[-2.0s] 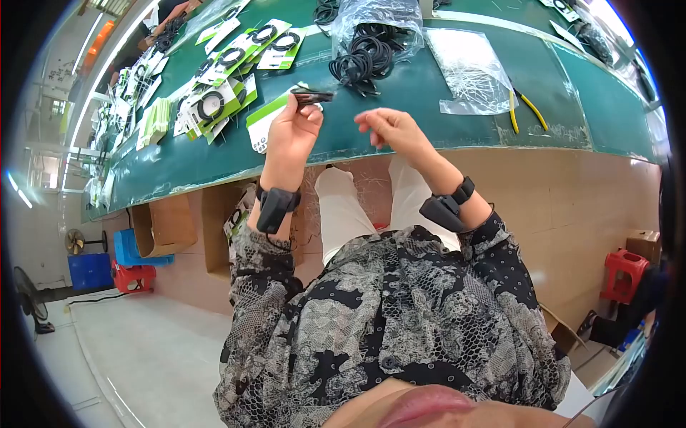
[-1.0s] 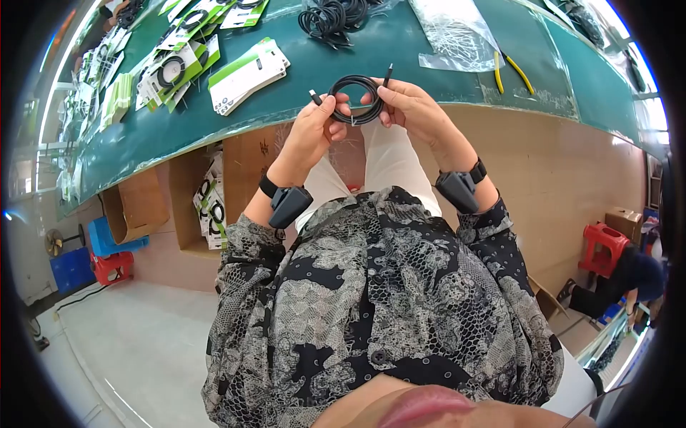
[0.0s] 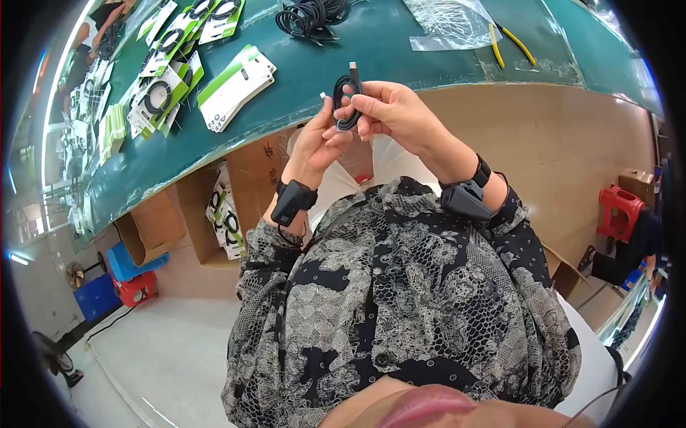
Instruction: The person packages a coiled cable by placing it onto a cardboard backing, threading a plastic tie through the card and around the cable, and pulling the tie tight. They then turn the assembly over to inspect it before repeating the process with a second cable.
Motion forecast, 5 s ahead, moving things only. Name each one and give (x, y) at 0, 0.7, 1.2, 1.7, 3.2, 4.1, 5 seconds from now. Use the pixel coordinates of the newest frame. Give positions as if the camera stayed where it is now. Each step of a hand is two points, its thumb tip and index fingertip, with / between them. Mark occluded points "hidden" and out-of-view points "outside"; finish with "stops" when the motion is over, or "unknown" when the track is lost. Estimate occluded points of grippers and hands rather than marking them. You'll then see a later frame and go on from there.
coiled black USB cable: (346, 103) (338, 92) (342, 92) (334, 91) (319, 109) (307, 105) (283, 74)
left hand: (325, 100)/(352, 97) (309, 98)/(333, 110) (358, 119)/(354, 116) (320, 98)/(337, 107) (308, 117)/(323, 120) (295, 120)/(303, 119) (233, 112)/(226, 101)
right hand: (354, 97)/(342, 97) (366, 92)/(345, 92) (361, 93)/(350, 93) (366, 97)/(349, 91) (345, 102)/(335, 85) (336, 108)/(334, 96) (304, 76)/(296, 85)

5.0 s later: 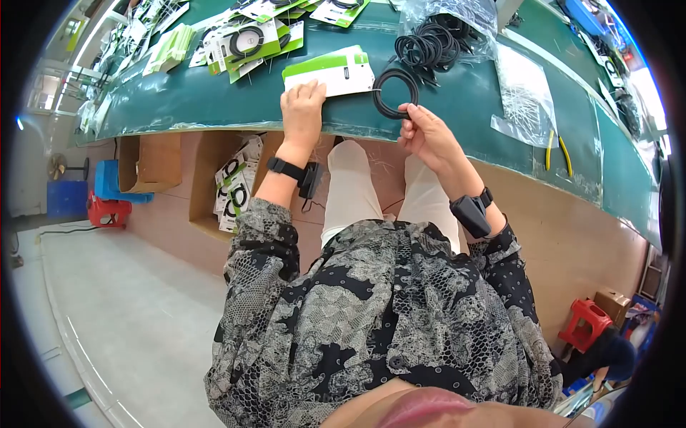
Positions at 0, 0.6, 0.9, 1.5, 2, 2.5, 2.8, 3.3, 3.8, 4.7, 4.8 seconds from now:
coiled black USB cable: (396, 93) (399, 92) (412, 107) (398, 129) (401, 125) (403, 120) (415, 116) (422, 115) (433, 98) hidden hidden
green and white backing card: (327, 73) (365, 100) (365, 106) (393, 132) (401, 131) (405, 129) (421, 126) (429, 126) (452, 112) (424, 84) (424, 84)
clear plastic zip tie: hidden hidden hidden hidden hidden hidden hidden hidden (518, 152) (452, 147) (451, 146)
left hand: (321, 97)/(321, 84) (368, 150)/(366, 137) (356, 122)/(359, 111) (395, 141)/(396, 138) (395, 145)/(399, 143) (399, 135)/(397, 129) (409, 129)/(408, 125) (418, 130)/(416, 126) (425, 114)/(429, 112) (413, 108)/(424, 114) (411, 108)/(424, 114)
right hand: (412, 106)/(400, 108) (411, 107)/(400, 107) (431, 122)/(420, 122) (425, 134)/(429, 122) (415, 154)/(411, 145) (443, 145)/(447, 134) (527, 118)/(529, 116) (526, 111)/(527, 110) (528, 159)/(529, 151) (478, 160)/(483, 157) (477, 159)/(482, 156)

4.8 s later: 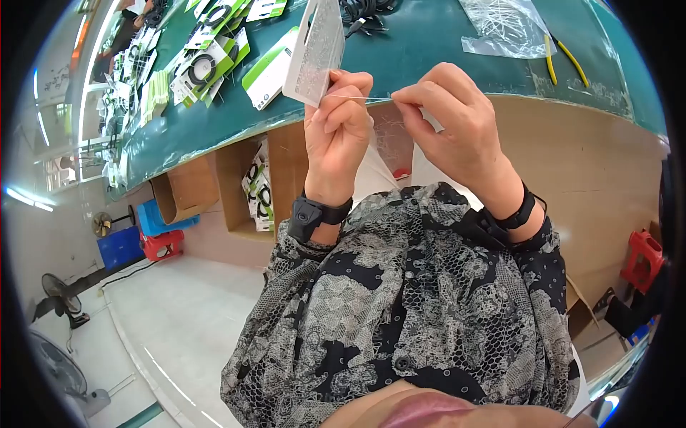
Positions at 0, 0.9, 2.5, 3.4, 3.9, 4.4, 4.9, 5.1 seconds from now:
coiled black USB cable: hidden (311, 47) (360, 57) (366, 64) (373, 69) (376, 84) (459, 244) (453, 248)
green and white backing card: (316, 46) (328, 47) (365, 62) (368, 67) (371, 64) (363, 64) (396, 148) (394, 147)
clear plastic zip tie: (364, 98) hidden hidden hidden hidden (369, 37) hidden hidden
left hand: (316, 76)/(328, 76) (316, 78)/(330, 77) (369, 93)/(364, 78) (368, 109)/(373, 90) (368, 114)/(372, 94) (359, 99)/(348, 80) (356, 146)/(336, 136) (353, 142)/(335, 131)

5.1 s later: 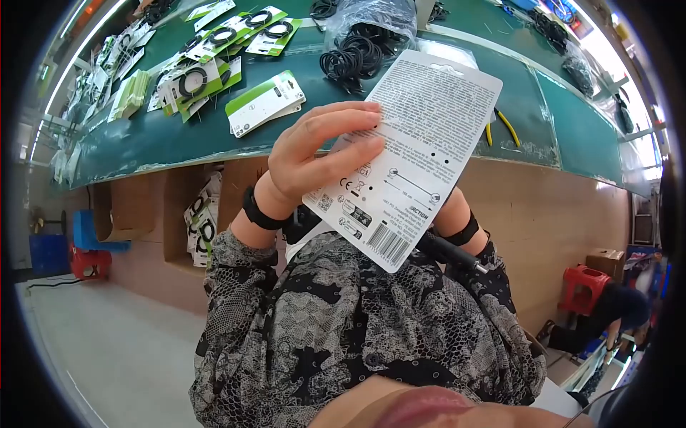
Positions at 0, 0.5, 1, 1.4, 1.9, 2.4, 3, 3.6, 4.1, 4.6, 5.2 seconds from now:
coiled black USB cable: (431, 235) (444, 206) (448, 198) (377, 88) (382, 94) (374, 98) (380, 99) (386, 103) (368, 101) (354, 98) (364, 102)
green and white backing card: (405, 157) (408, 162) (408, 165) (373, 91) (374, 98) (368, 100) (368, 99) (372, 104) (363, 102) (361, 102) (356, 103)
clear plastic zip tie: hidden hidden hidden (412, 126) (391, 106) (387, 118) (385, 120) (383, 120) (369, 153) (366, 157) (371, 123)
left hand: (371, 155)/(377, 139) (372, 156)/(381, 140) (376, 157)/(383, 139) (368, 113)/(365, 95) (373, 118)/(364, 99) (369, 117)/(360, 100) (370, 119)/(360, 110) (373, 126)/(365, 119) (362, 122)/(357, 109) (351, 123)/(353, 110) (360, 125)/(348, 108)
right hand: (390, 172)/(383, 146) (388, 186)/(380, 158) (395, 190)/(397, 169) (414, 132)/(424, 122) (399, 115)/(402, 108) (397, 123)/(402, 118) (399, 128)/(401, 124) (395, 130)/(398, 127) (423, 120)/(422, 110) (393, 142)/(395, 129) (382, 128)/(389, 114)

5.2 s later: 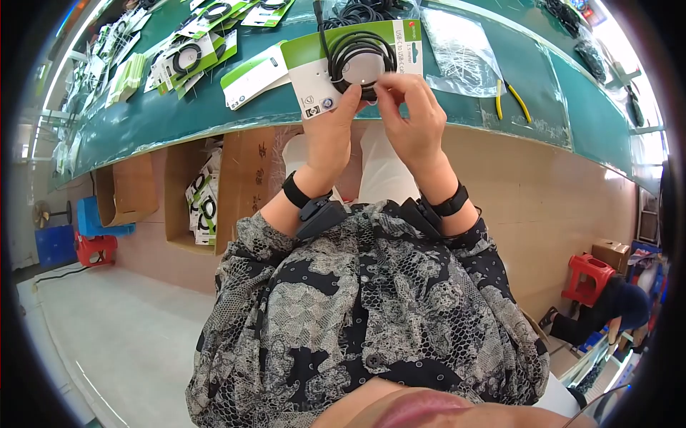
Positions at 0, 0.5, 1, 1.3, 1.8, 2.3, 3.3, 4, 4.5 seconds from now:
coiled black USB cable: (361, 64) (357, 59) (359, 63) (359, 65) (364, 69) (363, 69) (362, 69) (364, 73) (367, 87)
green and white backing card: (353, 65) (343, 61) (344, 63) (345, 65) (350, 70) (351, 70) (362, 71) (371, 79) (373, 93)
clear plastic zip tie: (369, 86) (363, 79) (360, 81) (359, 82) (361, 85) (361, 86) (369, 105) (366, 107) (367, 118)
left hand: (357, 88)/(344, 71) (348, 79)/(339, 74) (350, 84)/(344, 83) (350, 86)/(343, 84) (355, 92)/(346, 87) (354, 93)/(348, 91) (351, 91)/(346, 71) (358, 98)/(354, 78) (356, 108)/(352, 87)
right hand: (381, 92)/(388, 75) (383, 89)/(379, 81) (378, 91)/(376, 84) (375, 91)/(373, 86) (375, 92)/(374, 86) (376, 93)/(376, 88) (385, 98)/(382, 88) (381, 110)/(379, 92) (375, 106)/(375, 92)

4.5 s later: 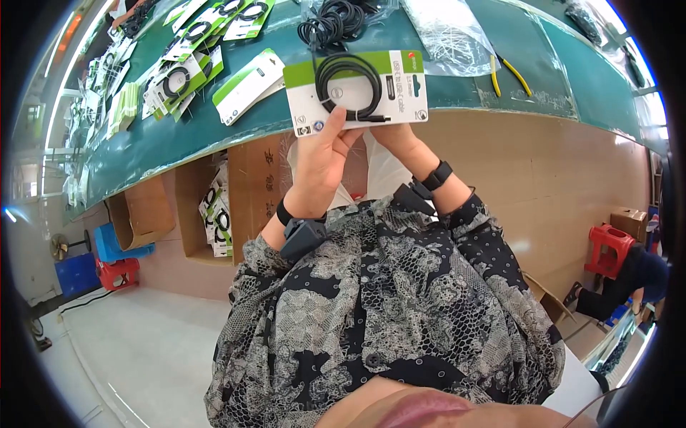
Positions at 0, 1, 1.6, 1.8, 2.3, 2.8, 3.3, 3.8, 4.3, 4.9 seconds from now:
coiled black USB cable: (348, 86) (364, 107) (378, 120) (369, 138) (373, 111) (371, 118) (374, 118) (381, 118) (377, 122) (376, 121)
green and white backing card: (356, 91) (368, 106) (379, 118) (367, 134) (359, 105) (364, 118) (364, 120) (360, 123) (367, 127) (363, 121)
left hand: (340, 110)/(334, 88) (328, 107)/(346, 102) (336, 126)/(352, 119) (336, 117)/(357, 117) (338, 115)/(349, 106) (338, 128)/(352, 116) (355, 141)/(356, 122) (363, 142)/(363, 127) (368, 144)/(366, 126) (354, 136)/(358, 125)
right hand: (364, 102)/(361, 89) (379, 101)/(374, 88) (390, 113)/(381, 100) (380, 123)/(373, 110) (369, 141)/(369, 109) (378, 156)/(366, 126) (383, 146)/(373, 129) (395, 145)/(381, 130) (380, 153)/(361, 125) (380, 146)/(375, 122)

